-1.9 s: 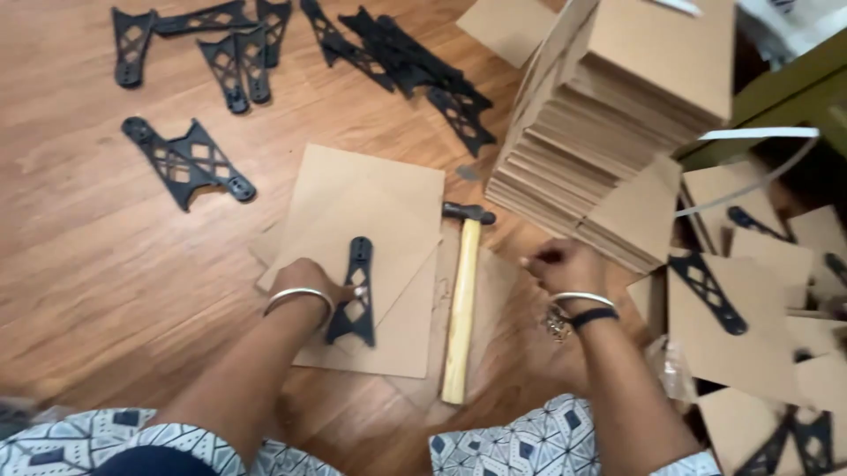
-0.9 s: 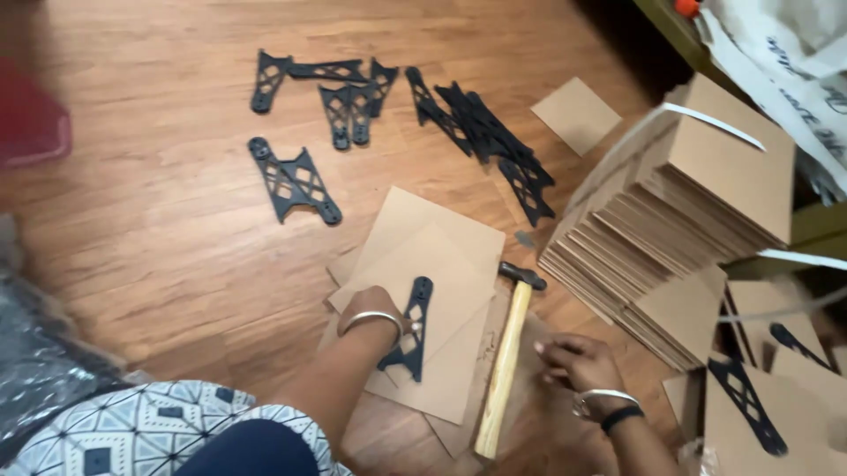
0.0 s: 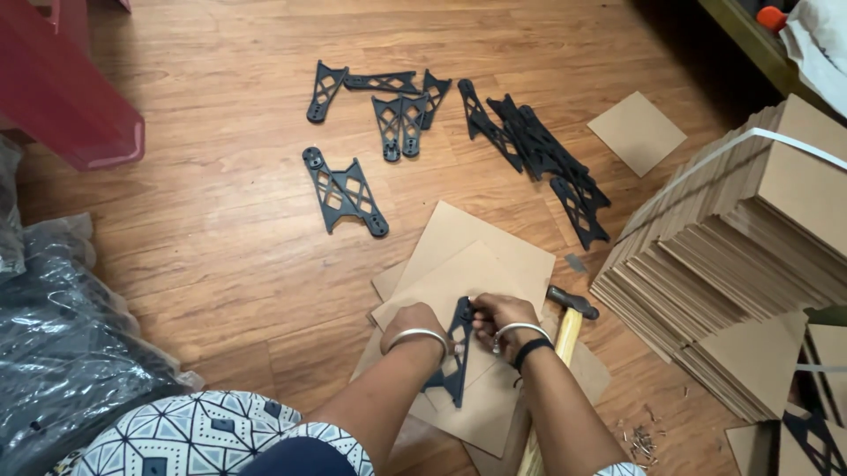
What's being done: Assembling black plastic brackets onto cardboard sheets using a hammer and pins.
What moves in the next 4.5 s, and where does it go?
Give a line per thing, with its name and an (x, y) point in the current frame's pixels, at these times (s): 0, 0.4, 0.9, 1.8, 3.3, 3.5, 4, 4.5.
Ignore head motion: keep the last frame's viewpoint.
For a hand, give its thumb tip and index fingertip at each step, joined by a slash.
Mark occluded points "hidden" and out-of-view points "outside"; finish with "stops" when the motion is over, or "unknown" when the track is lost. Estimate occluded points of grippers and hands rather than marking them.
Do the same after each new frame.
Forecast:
wooden-handled hammer: (561, 360) (564, 382) (576, 314) (522, 384) (520, 366) (520, 366) (538, 370) (593, 344)
left hand: (460, 350)/(427, 332) (455, 343)/(433, 330) (441, 337)/(433, 330) (454, 347)/(434, 338) (437, 328)/(432, 321) stops
right hand: (477, 298)/(480, 306) (542, 402)/(558, 416) (544, 385)/(565, 364) (532, 389)/(535, 393) (477, 307)/(491, 301) (476, 309)/(495, 301) (518, 395)/(532, 400) (546, 398)/(577, 379)

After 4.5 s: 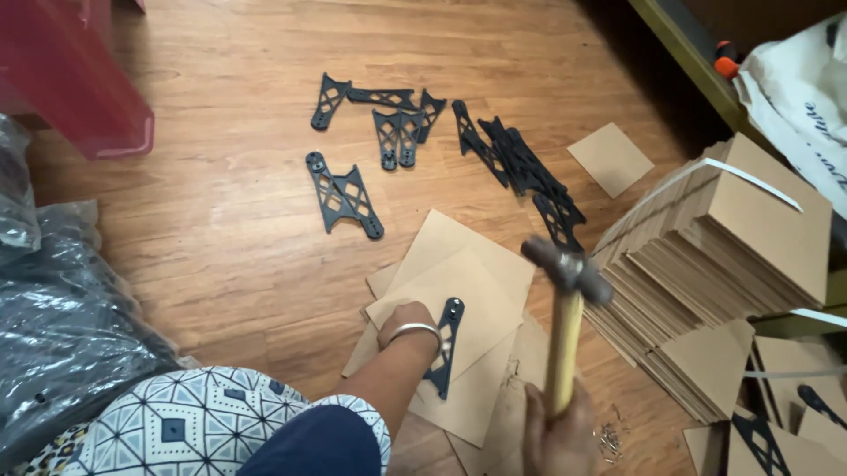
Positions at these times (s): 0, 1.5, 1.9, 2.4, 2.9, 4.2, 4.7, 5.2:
wooden-handled hammer: (564, 350) (533, 387) (535, 384) (535, 338) (528, 344) (495, 328) (482, 347) (505, 323)
black plastic bracket: (446, 346) (426, 337) hidden hidden hidden hidden hidden hidden
small cardboard sheet: (445, 320) (446, 333) (475, 298) (451, 310) hidden (440, 304) stops
left hand: (420, 331)/(416, 323) (454, 364)/(457, 327) (448, 309)/(436, 275) (439, 364)/(420, 290) unknown
right hand: (520, 401)/(549, 383) (478, 422)/(531, 424) (490, 419)/(528, 418) (516, 386)/(532, 376) (505, 377)/(523, 373) (475, 370)/(494, 367) (477, 377)/(496, 373) (488, 361)/(506, 361)

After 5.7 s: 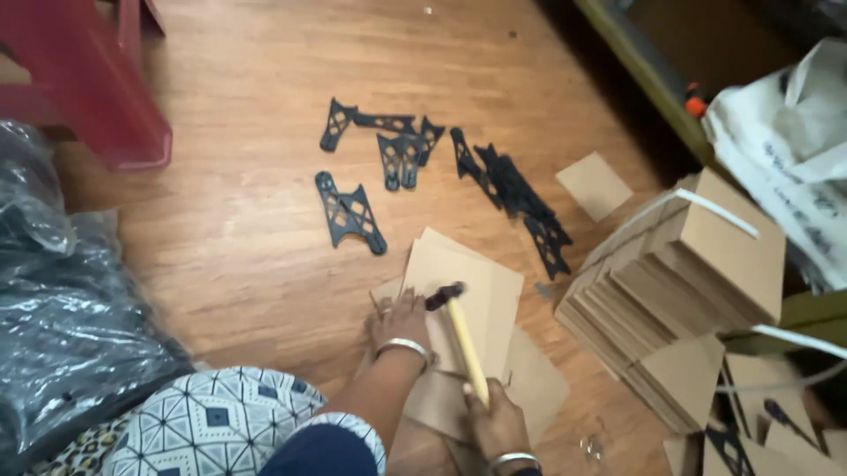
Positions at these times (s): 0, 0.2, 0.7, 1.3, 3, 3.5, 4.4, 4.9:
wooden-handled hammer: (468, 357) (525, 379) (541, 422) outside (597, 388) stops
small cardboard sheet: (442, 311) (442, 309) (506, 441) outside outside hidden hidden hidden
small cardboard sheet: (684, 374) (684, 374) (684, 374) (684, 374) (684, 374) (713, 380) hidden hidden
left hand: (430, 340)/(422, 293) (405, 320)/(392, 290) (451, 463)/(446, 431) outside (402, 414)/(408, 390) (386, 392)/(366, 358) (430, 296)/(398, 301) (387, 259)/(364, 229)
right hand: (477, 389)/(490, 386) (513, 389)/(508, 408) (547, 444)/(540, 433) outside outside (693, 461)/(726, 439) unknown

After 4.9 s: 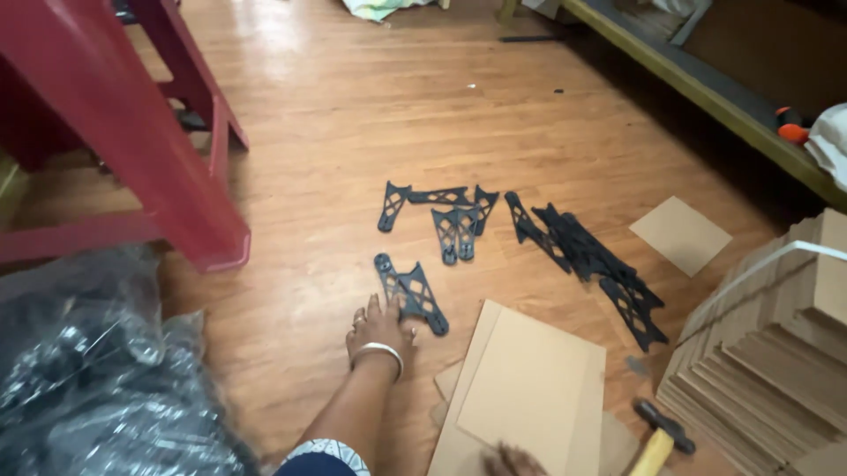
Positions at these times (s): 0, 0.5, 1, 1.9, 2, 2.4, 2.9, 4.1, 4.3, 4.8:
black plastic bracket: (393, 286) (478, 332) outside (572, 462) (567, 465) (512, 445) stops
small cardboard sheet: hidden (519, 404) (535, 418) (521, 404) (519, 412) (522, 417) (527, 413) (514, 409) stops
left hand: (413, 334)/(390, 302) (470, 377)/(473, 361) (525, 428)/(525, 416) (518, 441)/(478, 369) (509, 455)/(477, 373) (490, 457)/(490, 380) (496, 429)/(481, 398) (504, 445)/(479, 421) (509, 447)/(480, 422) (513, 443)/(484, 421)

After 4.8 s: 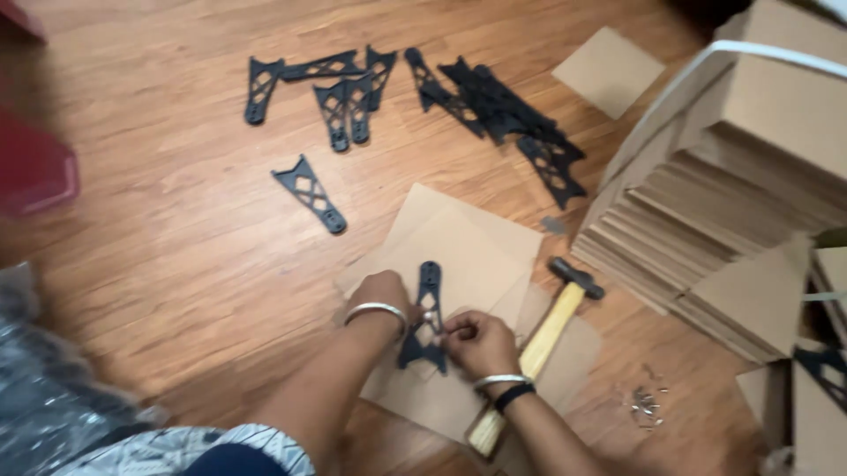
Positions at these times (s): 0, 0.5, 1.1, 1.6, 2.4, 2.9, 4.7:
wooden-handled hammer: (535, 354) (535, 354) (535, 354) (535, 354) (535, 354) (535, 354) (468, 304)
black plastic bracket: (426, 317) (418, 311) (422, 310) (422, 305) (420, 305) (420, 303) (427, 293)
left hand: (426, 314)/(397, 298) (425, 310)/(391, 297) (416, 302)/(390, 289) (421, 299)/(394, 283) (413, 296)/(394, 281) (407, 294)/(393, 280) (411, 285)/(401, 272)
right hand: (446, 336)/(450, 327) (657, 367)/(668, 358) (611, 342)/(615, 336) (437, 246)/(441, 254) (432, 242)/(437, 247) (427, 245)/(436, 250) (493, 358)/(511, 339)

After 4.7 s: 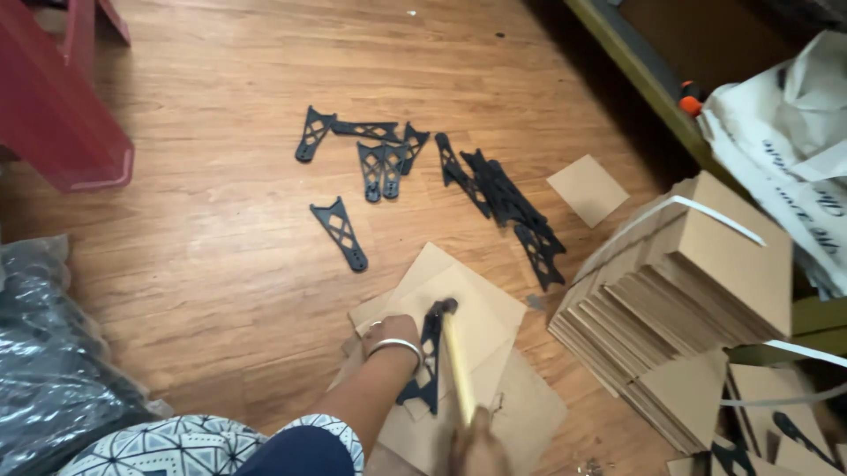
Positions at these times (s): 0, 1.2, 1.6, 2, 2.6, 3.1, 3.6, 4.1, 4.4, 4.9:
wooden-handled hammer: (461, 377) (469, 413) (469, 413) (469, 413) (469, 413) (469, 413) (505, 391) (505, 360) (501, 379) (513, 386)
black plastic bracket: (427, 360) (430, 372) (431, 374) (429, 377) (428, 375) (431, 371) (434, 368) (435, 370) stops
left hand: (415, 350)/(405, 336) (418, 364)/(403, 346) (410, 350)/(407, 344) (413, 352)/(407, 344) (429, 363)/(405, 343) (412, 345)/(407, 340) (418, 352)/(410, 340) (421, 358)/(410, 343) (422, 354)/(410, 339) (435, 367)/(417, 347)
right hand: (476, 434)/(494, 417) (577, 455)/(581, 453) (453, 334)/(469, 327) (442, 331)/(459, 321) (436, 330)/(456, 322) (461, 362)/(490, 358) (492, 432)/(505, 426) (477, 405)/(494, 396) (495, 407)/(512, 400) (490, 418)/(502, 419)

